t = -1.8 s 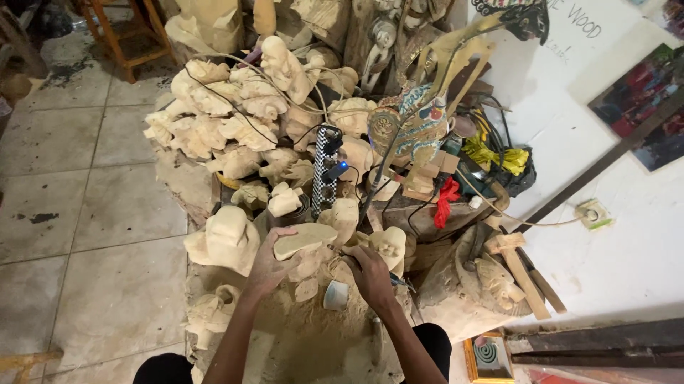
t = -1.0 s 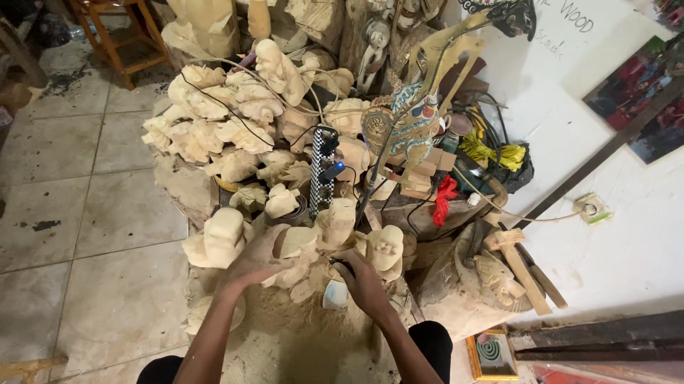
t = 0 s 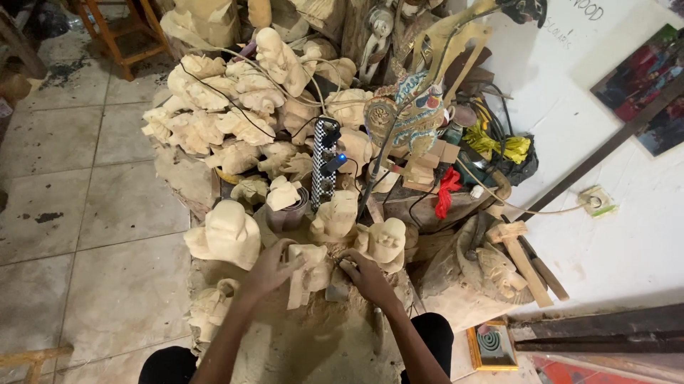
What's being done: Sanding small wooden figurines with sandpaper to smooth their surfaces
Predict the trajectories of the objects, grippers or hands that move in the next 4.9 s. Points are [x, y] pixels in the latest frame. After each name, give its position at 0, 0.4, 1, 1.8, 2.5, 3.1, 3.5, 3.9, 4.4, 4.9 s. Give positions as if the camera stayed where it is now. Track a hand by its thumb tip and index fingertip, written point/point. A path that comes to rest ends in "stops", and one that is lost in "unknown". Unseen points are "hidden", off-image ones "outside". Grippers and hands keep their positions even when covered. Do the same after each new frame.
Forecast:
rough-carved wooden figurine: [307, 271] [308, 274] [313, 256] stops
left hand: [305, 262]/[296, 250] [305, 272]/[303, 242] [313, 270]/[301, 241] [304, 272]/[303, 241] [306, 283]/[302, 243] [319, 270]/[305, 246] [316, 271]/[306, 246] [305, 282]/[303, 247] [310, 273]/[303, 248] [316, 271]/[306, 247]
right hand: [339, 264]/[337, 258] [339, 265]/[337, 257] [325, 262]/[333, 264] [332, 260]/[340, 262] [330, 257]/[336, 257] [329, 254]/[335, 254] [331, 257]/[336, 255] [333, 267]/[338, 265] stops

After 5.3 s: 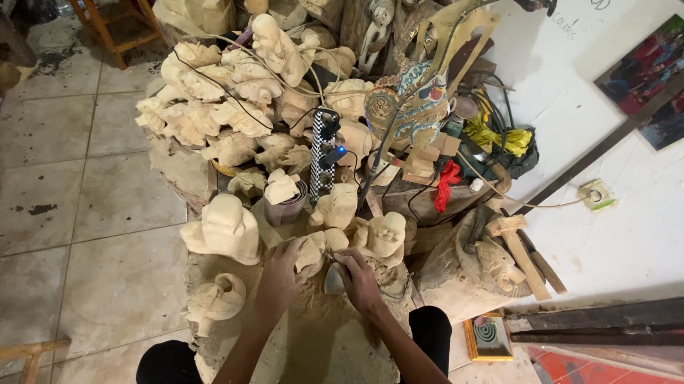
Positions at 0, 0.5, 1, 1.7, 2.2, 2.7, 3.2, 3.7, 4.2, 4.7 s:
black corded rotary tool: [357, 278] [368, 266] [369, 256] [369, 252] [368, 251] [367, 250] [372, 257] [372, 266] [364, 276] [355, 279]
left hand: [305, 269]/[303, 240] [304, 270]/[306, 239] [318, 265]/[305, 238] [314, 266]/[305, 241] [313, 266]/[306, 239] [315, 263]/[306, 239] [310, 268]/[305, 239] [305, 271]/[303, 237] [305, 272]/[303, 240] [312, 267]/[304, 238]
right hand: [336, 264]/[336, 260] [339, 255]/[342, 251] [341, 245]/[335, 243] [348, 243]/[336, 239] [347, 245]/[334, 239] [346, 242]/[331, 233] [352, 250]/[341, 248] [339, 255]/[343, 252] [340, 260]/[347, 263] [332, 263]/[337, 268]

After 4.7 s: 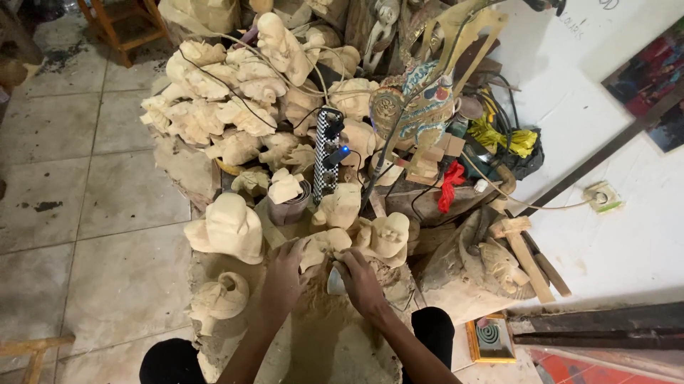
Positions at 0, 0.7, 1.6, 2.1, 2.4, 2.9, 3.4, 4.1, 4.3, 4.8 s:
right hand: [335, 263]/[340, 268] [327, 271]/[328, 268] [333, 265]/[332, 266] [330, 264]/[329, 264] [327, 267]/[327, 267] [329, 264]/[327, 264] [331, 257]/[332, 260] [328, 254]/[331, 258] stops

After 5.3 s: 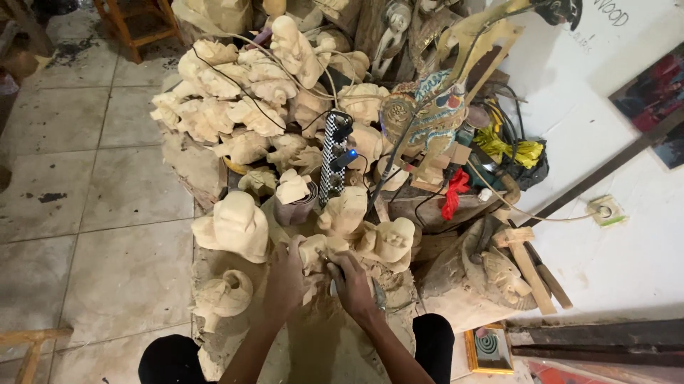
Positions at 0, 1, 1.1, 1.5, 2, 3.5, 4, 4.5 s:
black corded rotary tool: [351, 282] [358, 279] [358, 277] [364, 279] [361, 281] stops
left hand: [326, 275]/[302, 238] [314, 276]/[307, 238] [310, 278]/[308, 240] [317, 278]/[312, 244] [325, 259]/[315, 247] [316, 249]/[307, 239] stops
right hand: [330, 265]/[328, 262] [332, 262]/[331, 262] [335, 258]/[337, 262] [340, 259]/[341, 263] [342, 261]/[341, 256] [339, 261]/[343, 264] stops

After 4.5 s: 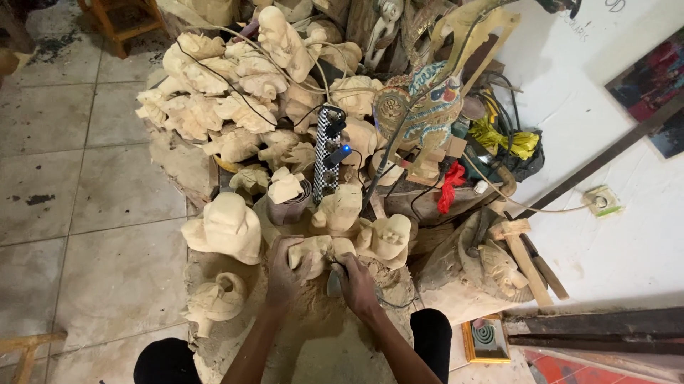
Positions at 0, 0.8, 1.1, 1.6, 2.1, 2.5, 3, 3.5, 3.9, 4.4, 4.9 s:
black corded rotary tool: [353, 282] [363, 275] [367, 273] [369, 266] [370, 266] [371, 265] [371, 266] [361, 277] [356, 276] [353, 269] [343, 274]
left hand: [310, 251]/[301, 240] [314, 253]/[304, 242] [314, 256]/[304, 243] [315, 256]/[305, 244] [314, 256]/[303, 243] [314, 254]/[304, 244] [325, 268]/[303, 244] [325, 267]/[303, 245] [323, 268]/[303, 245] [325, 268]/[301, 244] [318, 265]/[302, 245]
right hand: [332, 265]/[336, 264] [336, 262]/[342, 263] [338, 261]/[344, 262] [335, 257]/[341, 259] [341, 255]/[346, 258] [339, 255]/[346, 255] [341, 255]/[347, 255] [320, 267]/[327, 266] [318, 265]/[324, 266] [317, 258]/[324, 258] [306, 266]/[313, 263]

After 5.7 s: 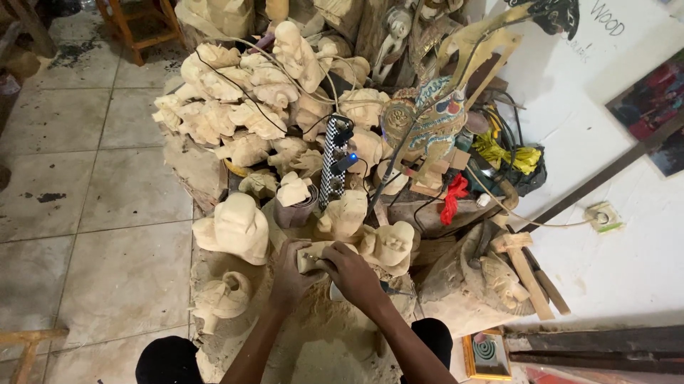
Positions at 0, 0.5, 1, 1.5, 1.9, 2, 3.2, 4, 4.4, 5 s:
rough-carved wooden figurine: [315, 257] [316, 257] [315, 257] [322, 267] [319, 265] [317, 264] [322, 275] [319, 275] [314, 274] [311, 275]
black corded rotary tool: [349, 273] [348, 274] [352, 277] [371, 262] [366, 274] [365, 276] [366, 262] [363, 264] [356, 267] [352, 270]
left hand: [324, 267]/[307, 247] [325, 266]/[309, 246] [329, 270]/[311, 246] [318, 267]/[314, 241] [315, 260]/[321, 226] [313, 255]/[304, 225] [342, 270]/[330, 236] [335, 272]/[322, 236] [330, 269]/[317, 233] [324, 268]/[312, 234]
right hand: [317, 262]/[321, 261] [315, 267]/[322, 267] [317, 270]/[325, 268] [344, 253]/[347, 255] [332, 259]/[335, 265] [331, 261]/[334, 267] [332, 245]/[341, 247] [334, 245]/[342, 250] [333, 250]/[336, 253] [331, 251]/[335, 253]

